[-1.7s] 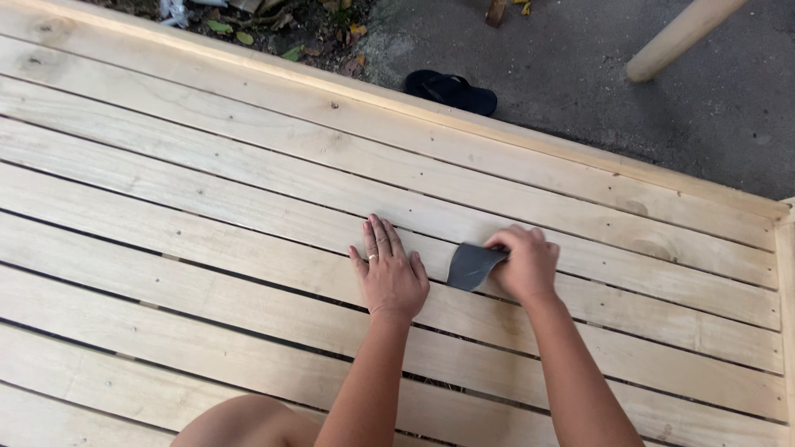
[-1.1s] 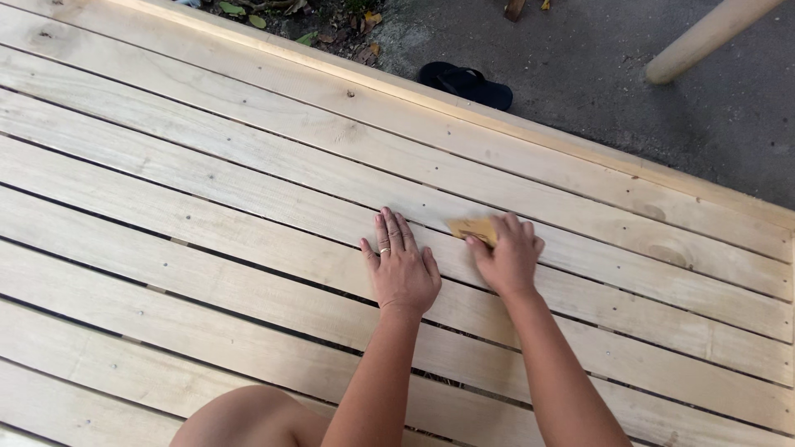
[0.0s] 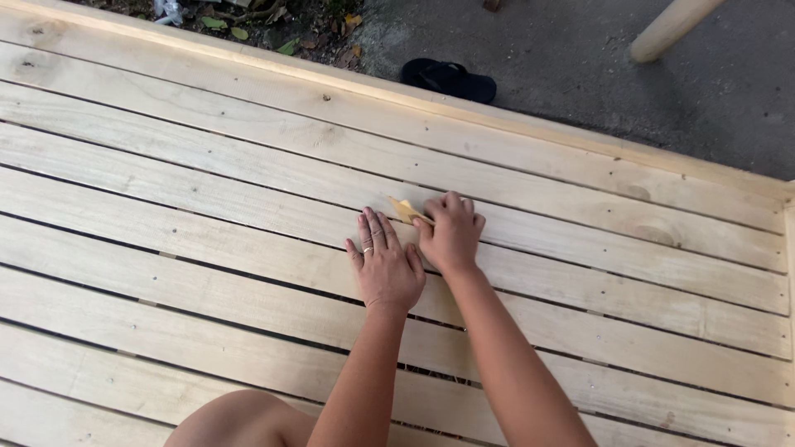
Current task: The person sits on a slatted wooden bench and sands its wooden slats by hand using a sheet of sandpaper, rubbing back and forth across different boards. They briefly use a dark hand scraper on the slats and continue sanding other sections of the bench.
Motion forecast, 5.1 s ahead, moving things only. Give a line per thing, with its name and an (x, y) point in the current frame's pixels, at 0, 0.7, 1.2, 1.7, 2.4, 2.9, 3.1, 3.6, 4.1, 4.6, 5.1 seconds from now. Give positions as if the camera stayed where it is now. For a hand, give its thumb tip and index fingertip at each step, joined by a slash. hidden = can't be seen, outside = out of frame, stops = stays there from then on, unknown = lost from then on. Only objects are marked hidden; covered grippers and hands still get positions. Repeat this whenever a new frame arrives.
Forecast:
tan sandpaper sheet with dark grit side: (414, 214) (480, 222) (495, 226) (490, 230) (477, 219) (427, 215) (426, 219) (489, 235) (476, 237) (426, 217) (561, 244)
right hand: (420, 222)/(428, 212) (470, 237)/(488, 225) (483, 239)/(502, 230) (479, 243)/(497, 230) (468, 231)/(484, 218) (425, 222)/(446, 213) (419, 226)/(438, 220) (483, 242)/(501, 237) (490, 242)/(492, 235) (427, 228)/(446, 222) (544, 257)/(578, 233)

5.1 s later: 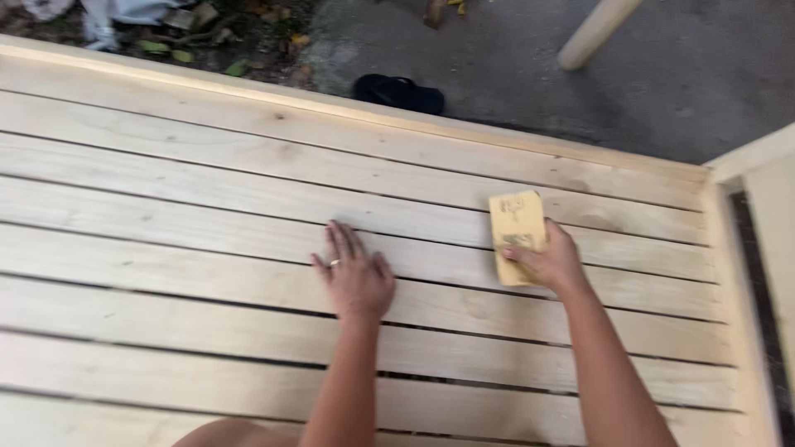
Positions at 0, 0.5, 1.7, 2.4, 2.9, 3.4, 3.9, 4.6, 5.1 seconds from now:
tan sandpaper sheet with dark grit side: (519, 236) (410, 217) (609, 279) (470, 276) (416, 249) (583, 304) (253, 213) (314, 210) (371, 252)
left hand: (377, 253)/(343, 222) (380, 260)/(342, 225) (366, 256)/(342, 227) (378, 276)/(352, 241) (372, 274)/(353, 238) (223, 261)/(182, 240) (218, 254)/(177, 234) (216, 253)/(179, 233) (202, 253)/(168, 236)
right hand: (506, 249)/(533, 225) (360, 221)/(377, 182) (570, 252)/(598, 229) (436, 281)/(448, 246) (372, 268)/(392, 225) (541, 289)/(575, 264) (213, 252)/(218, 202) (281, 243)/(292, 191) (346, 284)/(336, 243)

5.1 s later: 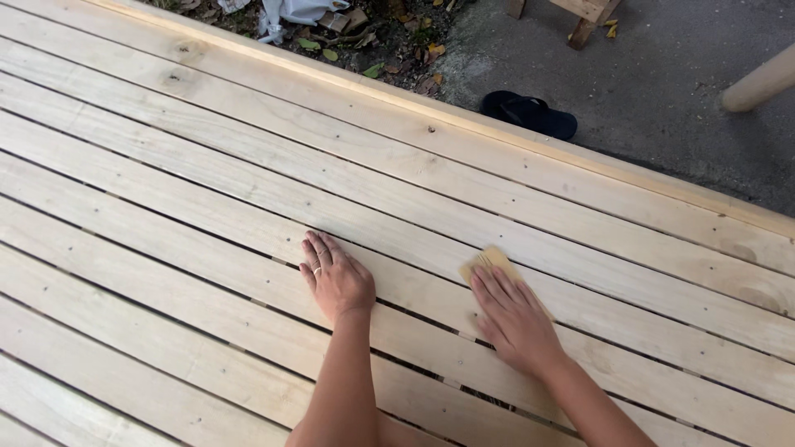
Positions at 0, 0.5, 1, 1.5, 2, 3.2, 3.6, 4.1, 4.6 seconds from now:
tan sandpaper sheet with dark grit side: (506, 289) (359, 208) (436, 278) (355, 236) (381, 260) (363, 262) (357, 274) (281, 220) (297, 215)
left hand: (345, 255)/(320, 233) (355, 251)/(327, 233) (296, 267)/(262, 245) (300, 263)/(266, 238) (296, 263)/(277, 238) (368, 278)/(368, 244) (369, 294)/(358, 255) (305, 224)/(287, 192) (320, 218)/(305, 188)
right hand: (474, 315)/(471, 272) (333, 233)/(330, 201) (410, 322)/(405, 274) (336, 277)/(322, 237) (366, 286)/(353, 257) (456, 285)/(463, 259) (452, 286)/(459, 263) (443, 286)/(459, 264) (440, 285)/(456, 264)

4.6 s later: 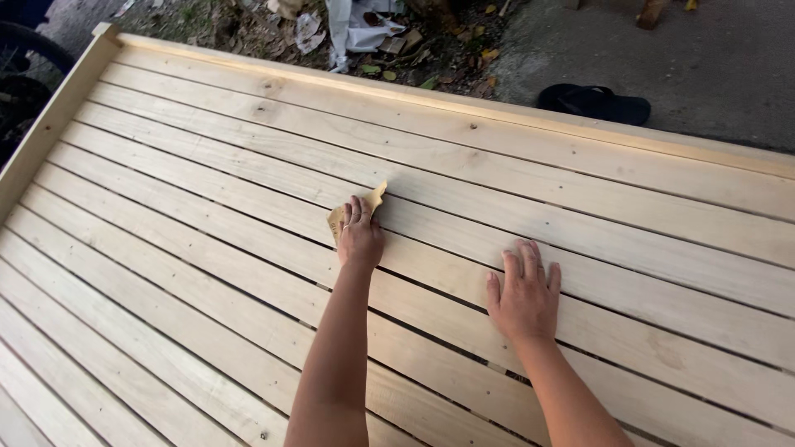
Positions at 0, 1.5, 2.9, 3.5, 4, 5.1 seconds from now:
tan sandpaper sheet with dark grit side: (356, 212) (369, 229) (403, 223) (371, 225) (550, 300) (398, 274)
left hand: (377, 214)/(363, 188) (386, 237)/(376, 206) (421, 235)/(409, 207) (389, 235)/(374, 204) (563, 328)/(555, 283) (421, 284)/(408, 253)
right hand: (492, 274)/(508, 254) (494, 273)/(509, 254) (497, 265)/(510, 242) (497, 276)/(508, 255) (696, 322)/(708, 305) (635, 319)/(661, 297)

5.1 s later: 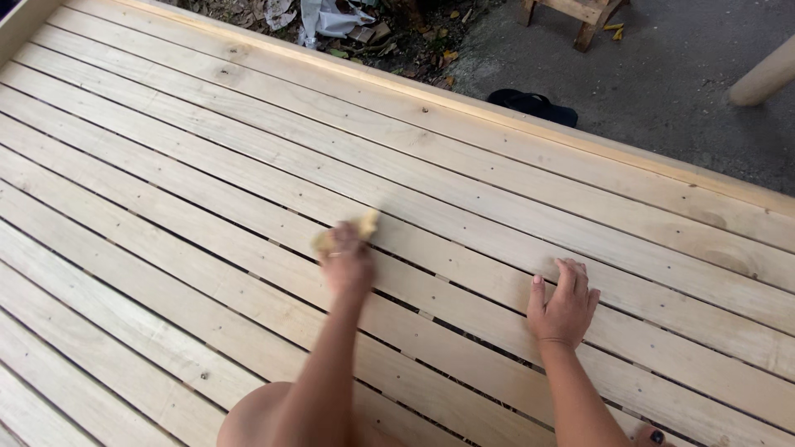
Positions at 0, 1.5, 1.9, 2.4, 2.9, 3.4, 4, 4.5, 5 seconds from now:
tan sandpaper sheet with dark grit side: (345, 235) (406, 223) (440, 255) (438, 261) (445, 263) (443, 257) (456, 267) (451, 264) (406, 226)
left hand: (366, 245)/(356, 218) (342, 257)/(313, 232) (341, 256)/(313, 231) (340, 259)/(312, 233) (339, 260)/(312, 234) (345, 259)/(324, 232) (345, 262)/(329, 234) (346, 261)/(328, 233) (345, 254)/(329, 227)
right hand: (537, 280)/(557, 263) (368, 250)/(366, 220) (402, 276)/(403, 242) (403, 286)/(404, 249) (408, 289)/(412, 251) (406, 285)/(407, 248) (419, 292)/(421, 257) (413, 295)/(414, 257) (368, 255)/(370, 222)

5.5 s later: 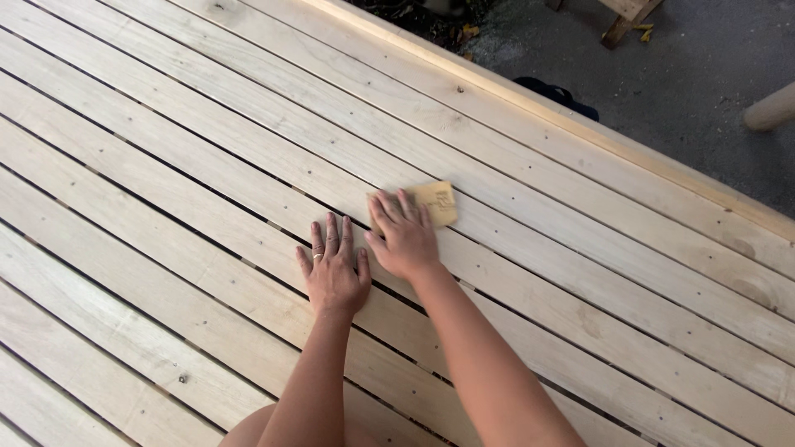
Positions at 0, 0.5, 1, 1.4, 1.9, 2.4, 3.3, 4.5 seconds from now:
tan sandpaper sheet with dark grit side: (414, 207) (484, 254) (517, 285) (366, 180) (646, 375) (566, 332) (625, 382) (525, 322)
left hand: (362, 249)/(345, 216) (367, 255)/(345, 217) (367, 254)/(344, 218) (348, 252)/(326, 220) (437, 280)/(419, 244) (444, 282)/(427, 251) (441, 274)/(422, 243) (442, 273)/(425, 243)
right hand: (372, 237)/(377, 200) (434, 284)/(441, 244) (470, 313)/(478, 268) (321, 212)/(327, 169) (585, 359)/(613, 326) (503, 324)/(533, 290) (557, 364)/(579, 330) (480, 317)/(483, 280)

